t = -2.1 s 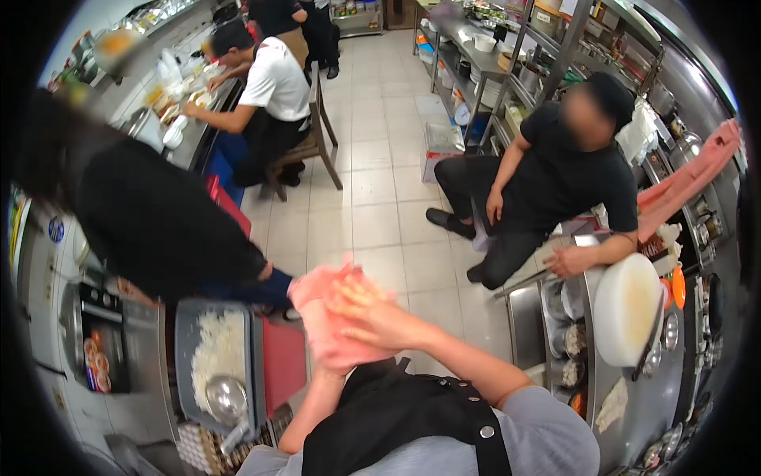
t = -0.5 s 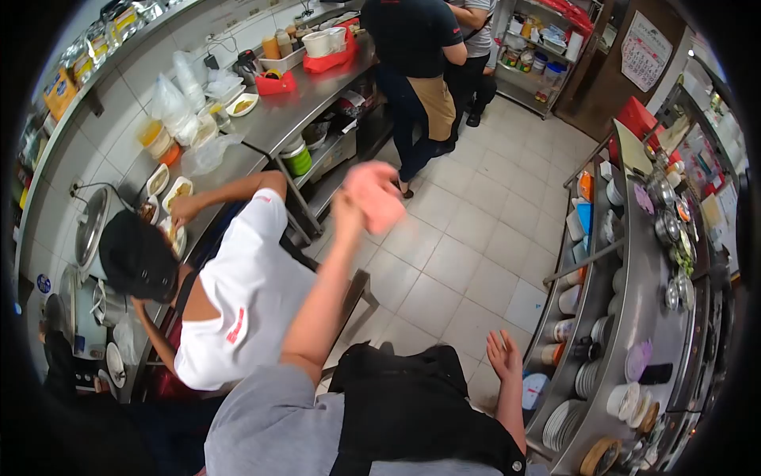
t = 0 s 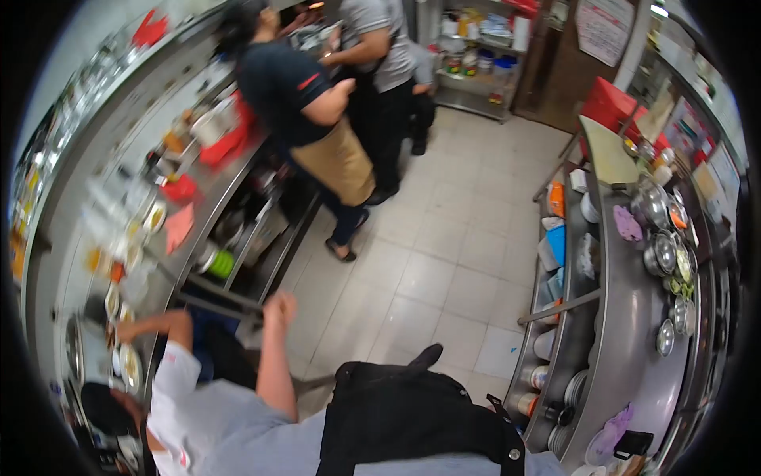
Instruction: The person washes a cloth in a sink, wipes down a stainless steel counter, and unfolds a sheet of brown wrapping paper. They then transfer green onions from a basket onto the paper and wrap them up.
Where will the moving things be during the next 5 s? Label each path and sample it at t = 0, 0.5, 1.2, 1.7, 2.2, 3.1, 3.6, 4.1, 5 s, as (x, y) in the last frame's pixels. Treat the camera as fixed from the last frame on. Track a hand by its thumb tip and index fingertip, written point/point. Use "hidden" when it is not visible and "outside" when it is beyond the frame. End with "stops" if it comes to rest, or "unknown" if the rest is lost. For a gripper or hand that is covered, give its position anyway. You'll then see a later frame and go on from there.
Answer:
brown paper bag: hidden hidden hidden hidden outside outside outside (477, 2) (459, 22)
left hand: (276, 291)/(283, 295) (363, 290)/(363, 294) (495, 127)/(493, 128) (444, 129)/(447, 131) (455, 77)/(454, 79) (468, 36)/(466, 37) (474, 23)/(474, 24) (466, 3)/(465, 1) (456, 28)/(456, 28)
right hand: (492, 394)/(489, 398) (514, 231)/(511, 239) (536, 204)/(538, 209) (502, 42)/(498, 42) outside outside outside (482, 17)/(476, 15) (443, 26)/(443, 28)

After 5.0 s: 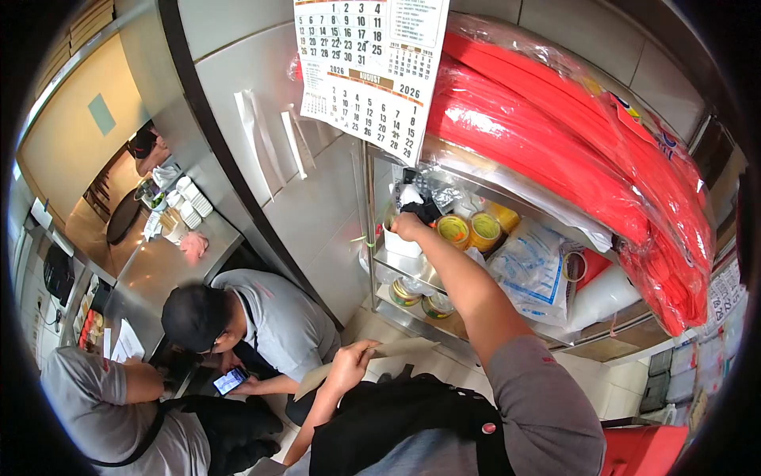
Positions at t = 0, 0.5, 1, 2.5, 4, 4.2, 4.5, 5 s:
brown paper bag: (380, 352) (369, 335) (380, 339) (433, 342) outside outside hidden hidden
left hand: (373, 352)/(377, 343) (364, 340)/(367, 332) (380, 341)/(384, 334) (408, 321)/(419, 301) outside outside outside unknown
right hand: (393, 231)/(393, 230) (394, 221)/(395, 220) (403, 214)/(402, 217) (434, 338)/(422, 326) outside outside unknown

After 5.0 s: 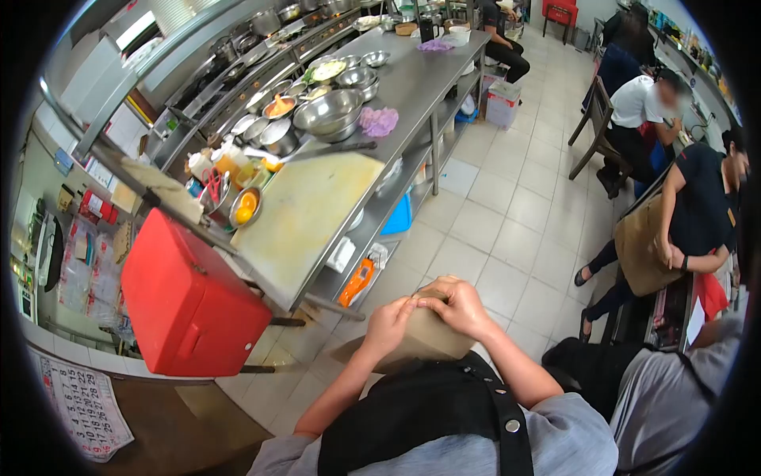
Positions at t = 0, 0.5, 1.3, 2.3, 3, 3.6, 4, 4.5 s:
brown paper bag: (419, 337) (512, 190) (534, 80) (561, 42) (569, 29) (562, 20) (559, 13) (562, 10)
left hand: (414, 302)/(415, 303) (500, 162)/(506, 172) (542, 79)/(535, 86) (562, 42)/(557, 45) (566, 28)/(568, 28) (560, 19)/(558, 15) (560, 14)/(560, 14) (563, 10)/(563, 10)
right hand: (420, 305)/(422, 294) (520, 157)/(517, 158) (546, 73)/(547, 74) (567, 41)/(566, 42) (572, 31)/(571, 30) (564, 20)/(564, 19) (562, 13)/(560, 12) (565, 9)/(564, 8)

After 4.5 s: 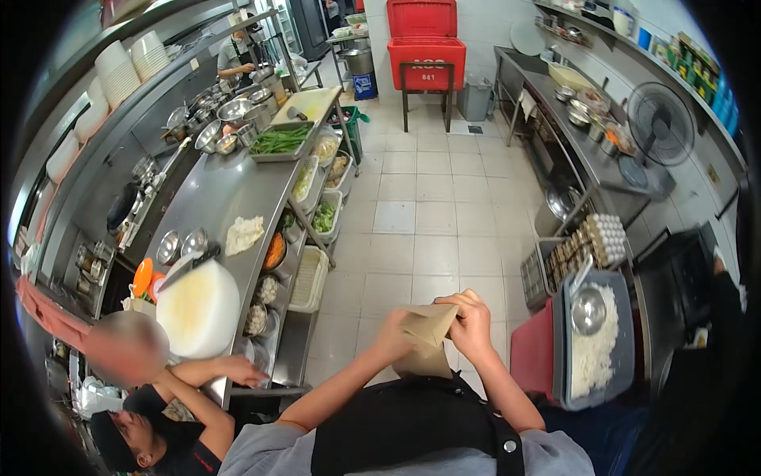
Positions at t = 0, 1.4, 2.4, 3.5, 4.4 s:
brown paper bag: (424, 339) (419, 88) (393, 60) (385, 80) (355, 67)
torn strip of brown paper: hidden hidden (391, 33) (359, 77) (334, 74)
left hand: (426, 333)/(430, 316) (416, 88)/(415, 90) (394, 56)/(392, 58) (372, 83)/(373, 86) (350, 70)/(350, 72)
right hand: (445, 312)/(438, 305) (416, 78)/(417, 72) (397, 52)/(399, 53) (363, 89)/(365, 94) (358, 63)/(359, 66)

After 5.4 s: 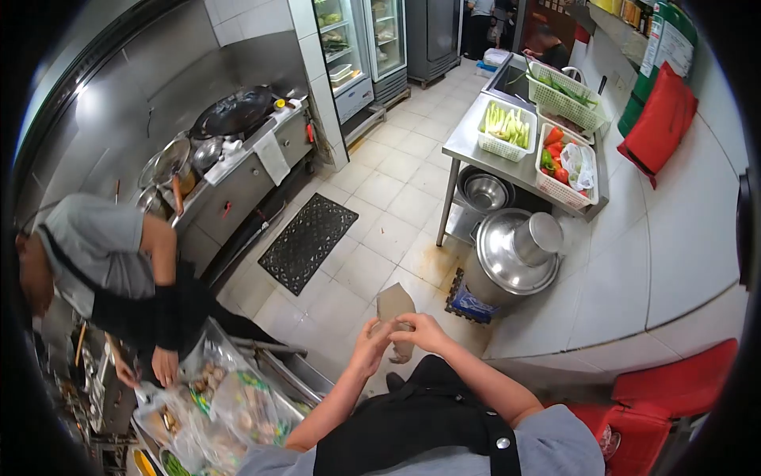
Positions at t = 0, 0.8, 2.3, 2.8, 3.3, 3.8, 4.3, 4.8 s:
brown paper bag: (396, 315) (348, 174) (423, 85) (447, 101) (439, 123) (458, 126) stops
white basket of pale green onion stalks: (507, 127) (507, 127) (507, 127) (509, 136) (507, 164) (497, 157) (484, 146) (573, 141)
left hand: (385, 326)/(381, 317) (349, 187)/(341, 183) (415, 71)/(413, 80) (445, 99)/(442, 100) (439, 121)/(437, 122) (454, 124)/(455, 123) (459, 128)/(461, 128) (450, 125)/(450, 125)
right hand: (390, 337)/(396, 319) (354, 178)/(355, 180) (448, 81)/(457, 82) (517, 116)/(528, 122) (510, 150)/(505, 166) (473, 138)/(468, 149) (448, 116)/(452, 131) (543, 128)/(542, 131)

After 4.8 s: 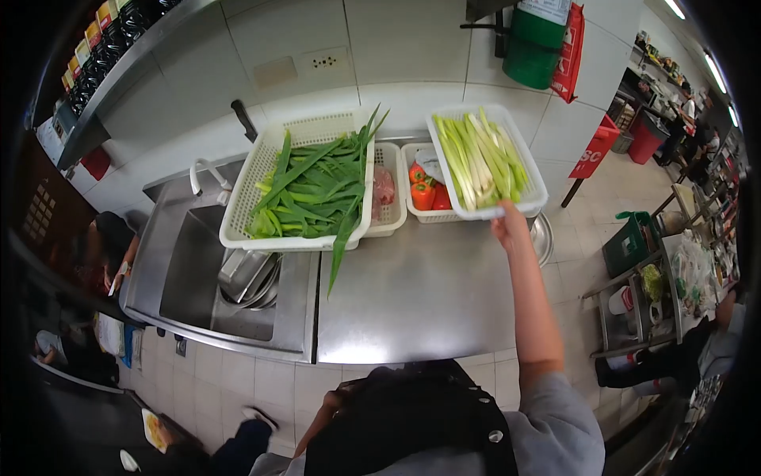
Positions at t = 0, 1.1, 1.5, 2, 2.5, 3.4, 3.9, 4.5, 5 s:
brown paper bag: (348, 388) (448, 404) (500, 405) (540, 390) (557, 387) (508, 426) (516, 436) (522, 438) (525, 439)
left hand: (353, 398)/(346, 398) (391, 392)/(379, 394) (503, 393)/(496, 401) (529, 394)/(528, 383) (496, 400)/(496, 398) (488, 429)/(510, 423) (499, 427)/(515, 419) (498, 435)/(517, 428) (512, 431)/(535, 398)
right hand: (500, 199)/(495, 204) (429, 398)/(434, 402) (499, 408)/(505, 401) (564, 397)/(565, 383) (611, 401)/(625, 375) (529, 431)/(537, 429) (537, 433)/(539, 428) (548, 437)/(549, 435) (532, 443)/(535, 436)

